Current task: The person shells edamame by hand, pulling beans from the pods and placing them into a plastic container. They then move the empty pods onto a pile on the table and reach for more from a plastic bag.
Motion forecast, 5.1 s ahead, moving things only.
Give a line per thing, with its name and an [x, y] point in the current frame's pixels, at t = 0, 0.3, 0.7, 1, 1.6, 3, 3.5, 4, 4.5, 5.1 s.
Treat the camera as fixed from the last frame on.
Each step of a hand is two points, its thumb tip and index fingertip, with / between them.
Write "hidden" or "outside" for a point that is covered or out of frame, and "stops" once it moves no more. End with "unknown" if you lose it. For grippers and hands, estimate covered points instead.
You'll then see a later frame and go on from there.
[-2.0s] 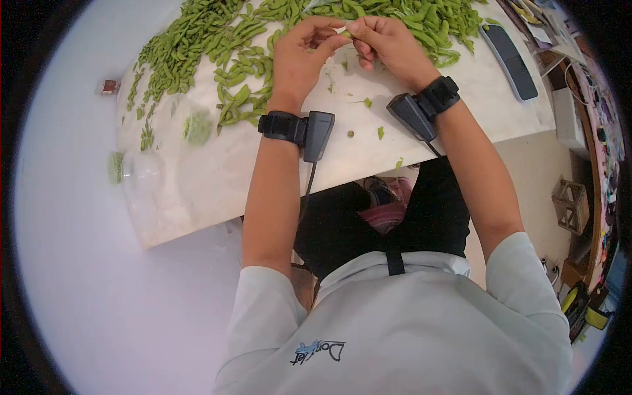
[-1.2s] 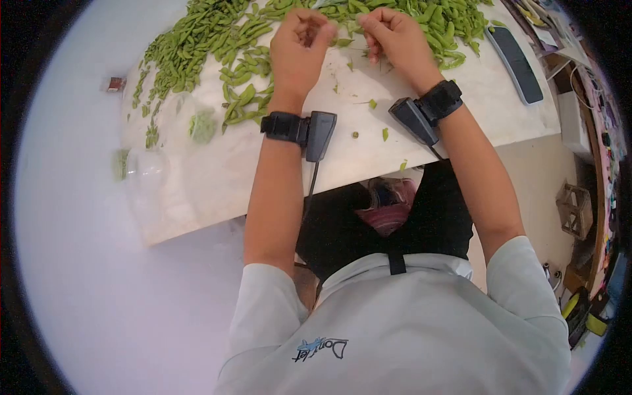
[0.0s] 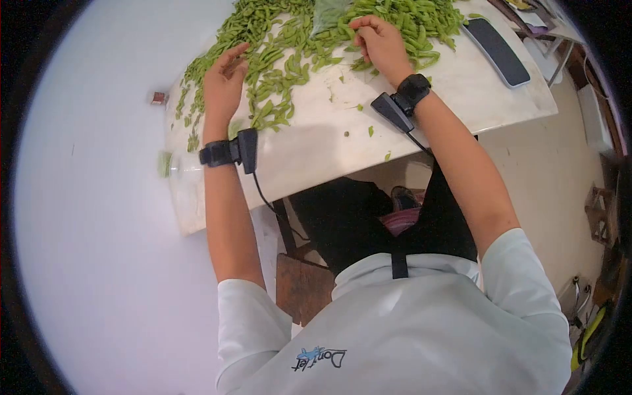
left hand: [234, 67]/[245, 44] [267, 58]/[261, 33] [267, 52]/[263, 34] [262, 55]/[261, 43] [277, 59]/[274, 54] [322, 46]/[323, 36] [321, 44]/[324, 39] [311, 43]/[321, 45] [332, 51]/[329, 38] [327, 49]/[326, 42]
right hand: [361, 29]/[349, 27] [356, 30]/[348, 27] [358, 32]/[348, 27] [355, 36]/[351, 46] [347, 43]/[341, 50] [327, 44]/[337, 65] [328, 47]/[338, 67] [323, 52]/[336, 66] [333, 48]/[347, 65] [329, 51]/[343, 65]

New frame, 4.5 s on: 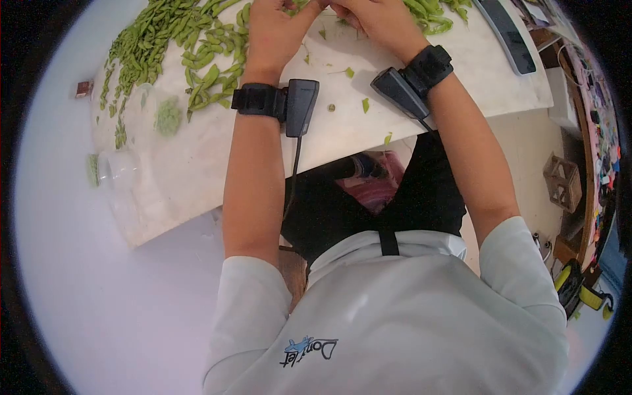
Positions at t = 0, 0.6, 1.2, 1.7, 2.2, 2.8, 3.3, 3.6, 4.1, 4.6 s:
right hand: outside/[345, 16] outside/[336, 15] outside outside/[328, 4] outside/[317, 16] outside/[321, 20] outside/[316, 18] outside/[321, 19] outside/[319, 12] outside/[326, 13]

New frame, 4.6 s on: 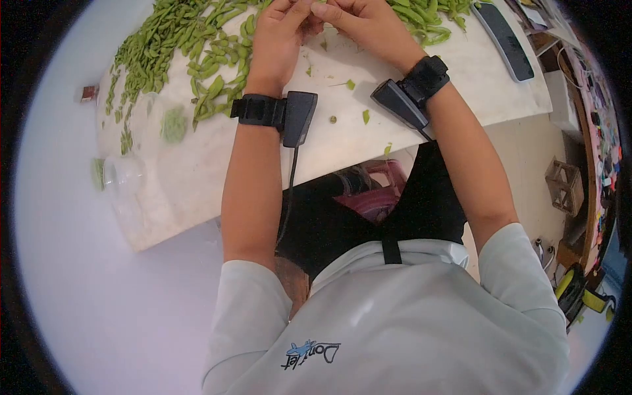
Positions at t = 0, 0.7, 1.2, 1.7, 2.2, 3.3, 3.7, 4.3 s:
right hand: [315, 5]/[327, 26] [314, 4]/[325, 25] [317, 4]/[327, 24] [317, 4]/[327, 24] [320, 3]/[324, 24] outside/[334, 28] [316, 7]/[321, 29] [327, 3]/[329, 31]

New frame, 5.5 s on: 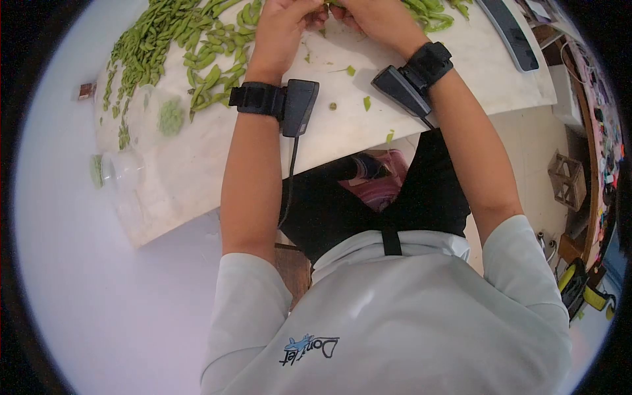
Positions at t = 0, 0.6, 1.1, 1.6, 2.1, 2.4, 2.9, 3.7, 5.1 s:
green edamame pod: [334, 4] hidden hidden [326, 1] outside outside outside hidden hidden
left hand: outside outside outside outside outside [139, 101]/[135, 96] [222, 28]/[218, 17] outside [339, 7]/outside
right hand: outside/[345, 17] outside/[341, 9] outside/[340, 5] outside/[340, 12] outside/[344, 5] outside/[342, 8] outside/[348, 4] outside/[342, 6] outside/[350, 9]

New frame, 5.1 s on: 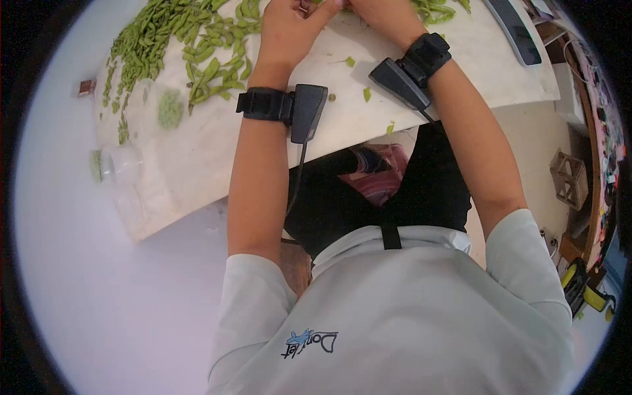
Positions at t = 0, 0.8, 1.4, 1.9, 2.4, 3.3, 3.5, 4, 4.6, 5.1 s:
left hand: outside outside outside outside/[324, 1] outside [118, 108]/[120, 103] [135, 107]/[133, 107] [165, 44]/[164, 61] outside outside
right hand: outside/[351, 1] outside outside outside/[353, 1] outside outside outside outside outside outside

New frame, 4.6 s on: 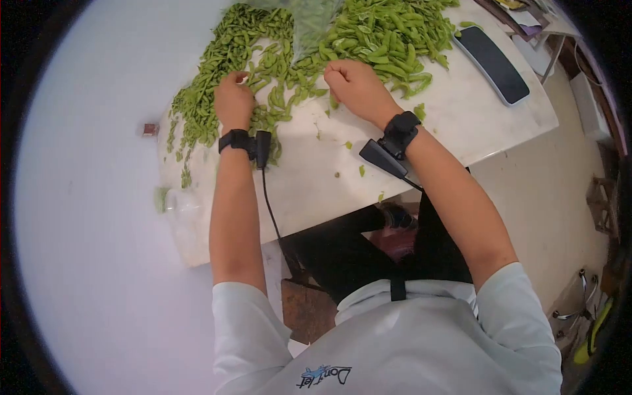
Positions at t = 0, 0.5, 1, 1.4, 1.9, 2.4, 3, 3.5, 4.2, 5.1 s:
green edamame pod: hidden [250, 58] [298, 69] [304, 73] [308, 74] [309, 75] hidden hidden [322, 86] [321, 90]
left hand: [244, 85]/[244, 76] [255, 69]/[256, 56] [300, 75]/[307, 64] [305, 72]/[313, 66] [306, 77]/[310, 79] [303, 72]/[307, 73] [305, 74]/[311, 72] [304, 75]/[306, 65] [309, 79]/[315, 73] [310, 77]/[323, 78]
right hand: [330, 73]/[336, 86] [320, 78]/[324, 86] [315, 78]/[321, 93] [316, 72]/[324, 94] [313, 81]/[321, 96] [315, 76]/[326, 92] [316, 70]/[324, 89] [313, 73]/[326, 93] stops

